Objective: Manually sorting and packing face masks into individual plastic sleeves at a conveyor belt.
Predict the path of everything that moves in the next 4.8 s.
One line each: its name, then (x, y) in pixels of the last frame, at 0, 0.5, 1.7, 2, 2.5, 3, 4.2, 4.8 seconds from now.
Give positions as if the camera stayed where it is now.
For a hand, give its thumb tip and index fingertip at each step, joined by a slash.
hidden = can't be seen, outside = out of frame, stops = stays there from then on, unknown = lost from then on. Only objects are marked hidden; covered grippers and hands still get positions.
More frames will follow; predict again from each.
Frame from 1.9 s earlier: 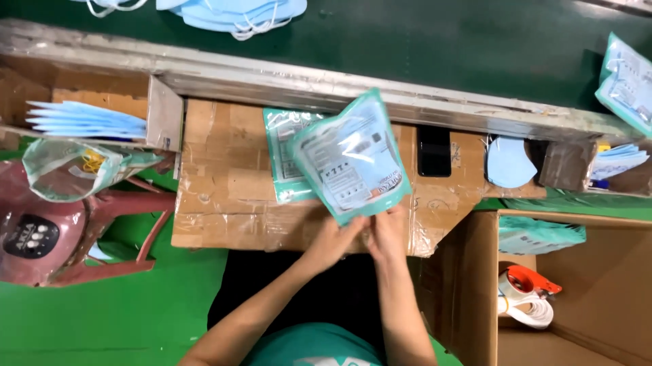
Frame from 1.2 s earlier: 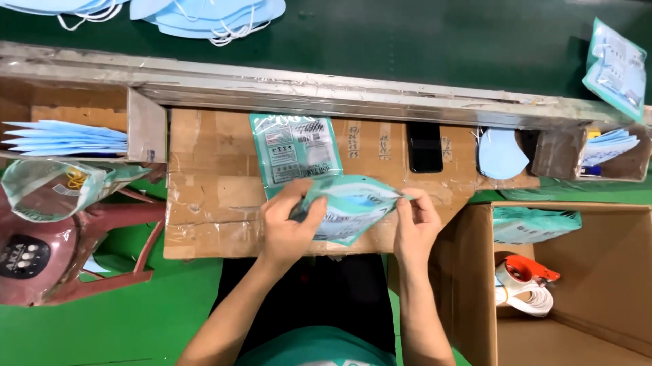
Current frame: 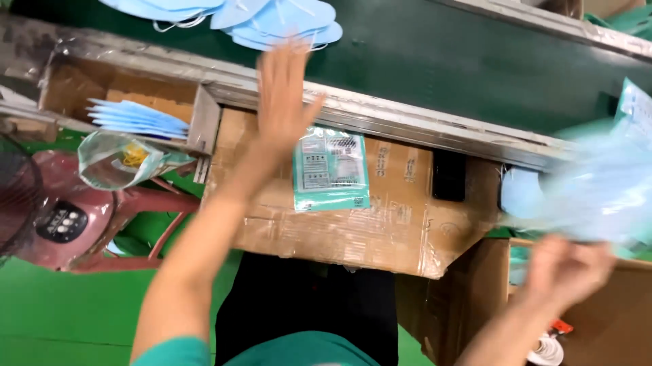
teal plastic mask sleeve: (331, 170) (331, 170) (331, 170) (331, 170) (331, 170) (323, 156) (347, 176) (351, 173)
bunch of blue face masks: (280, 22) (370, 155) (138, 228) (146, 215) (320, 219) (408, 207) (364, 215) (368, 173)
single blue face mask: hidden hidden (56, 99) (190, 170) hidden hidden hidden hidden
left hand: (322, 100)/(307, 48) (374, 161)/(398, 145) (185, 235)/(192, 226) (194, 218)/(194, 195) (326, 239)/(304, 191) (328, 203)/(332, 193) (340, 211)/(334, 196) (372, 239)/(377, 230)
right hand: (541, 237)/(558, 218) (422, 201)/(455, 174) (99, 101)/(90, 95) (289, 176)/(254, 173) (323, 236)/(349, 191) (422, 215)/(423, 201) (379, 211)/(386, 203) (375, 214)/(370, 207)

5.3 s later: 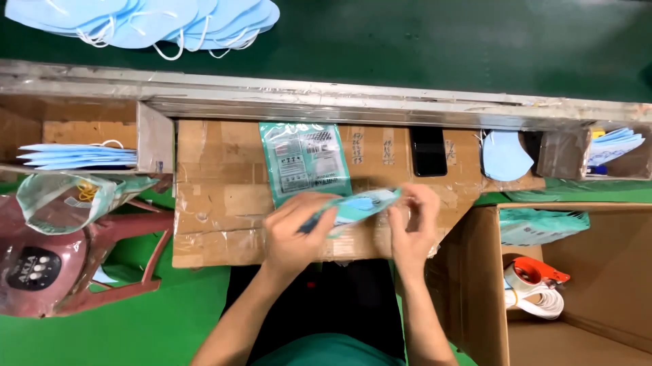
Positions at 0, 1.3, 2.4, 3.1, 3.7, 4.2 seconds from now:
teal plastic mask sleeve: (351, 208) (609, 165) hidden hidden hidden hidden
teal plastic mask sleeve: (306, 161) (306, 161) (306, 161) (311, 163) (307, 167) (354, 167)
bunch of blue face masks: (178, 22) (178, 22) (371, 220) (401, 199) (343, 217) (354, 223)
left hand: (338, 208)/(339, 199) (283, 84)/(255, 27) (364, 239)/(345, 180) (331, 212)/(329, 196) (326, 205)/(330, 195) (339, 222)/(331, 206)
right hand: (387, 205)/(393, 194) (577, 201)/(579, 176) (359, 236)/(388, 190) (414, 207)/(416, 190) (359, 209)/(359, 198) (369, 212)/(375, 203)

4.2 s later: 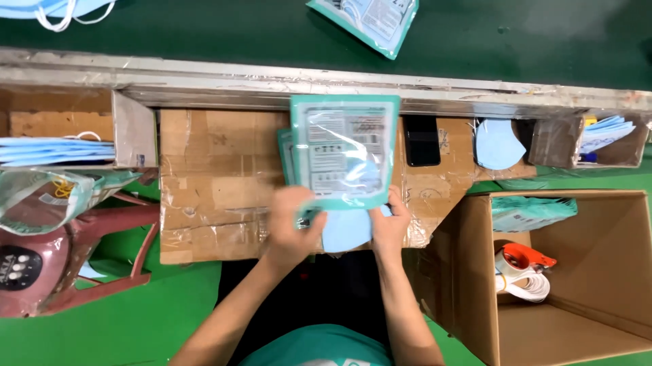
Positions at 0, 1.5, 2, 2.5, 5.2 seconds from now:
teal plastic mask sleeve: (343, 153) (354, 225) (367, 233) (338, 232) hidden
bunch of blue face masks: (46, 8) hidden hidden hidden (362, 218)
right hand: (362, 199)/(367, 190) (392, 203)/(392, 199) (369, 213)/(371, 211) (364, 240)/(367, 220) (334, 238)/(367, 181)

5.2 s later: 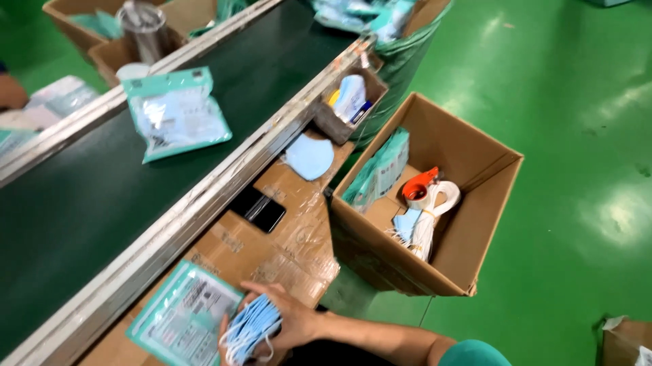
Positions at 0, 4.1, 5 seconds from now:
teal plastic mask sleeve: (186, 317) (263, 344) hidden
stack of empty teal sleeves: hidden (207, 317) (189, 312)
right hand: (264, 352)/(246, 284) (258, 337)/(261, 329) (242, 306)/(225, 281)

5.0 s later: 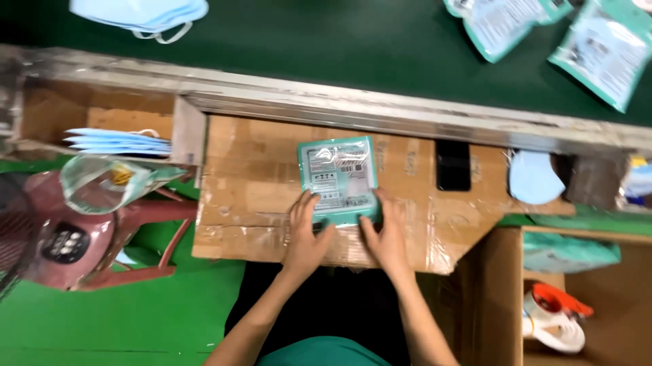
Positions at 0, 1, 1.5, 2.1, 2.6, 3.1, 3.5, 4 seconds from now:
stack of empty teal sleeves: (339, 181) (320, 184) stops
bunch of blue face masks: (140, 12) (140, 12) (140, 12) (140, 12) (140, 12) (140, 12) (140, 12) (355, 128)
left hand: (332, 227)/(317, 197) (299, 213)/(277, 186) (299, 210)/(275, 184) (300, 209)/(276, 182) (300, 210)/(275, 184) (288, 197)/(267, 166) (266, 97)/(225, 43) (361, 152)/(378, 131)
right hand: (362, 217)/(374, 190) (363, 205)/(369, 187) (364, 203)/(371, 185) (365, 203)/(375, 182) (367, 202)/(377, 181) (368, 202)/(380, 181) (374, 199)/(384, 179) (412, 207)/(447, 179)

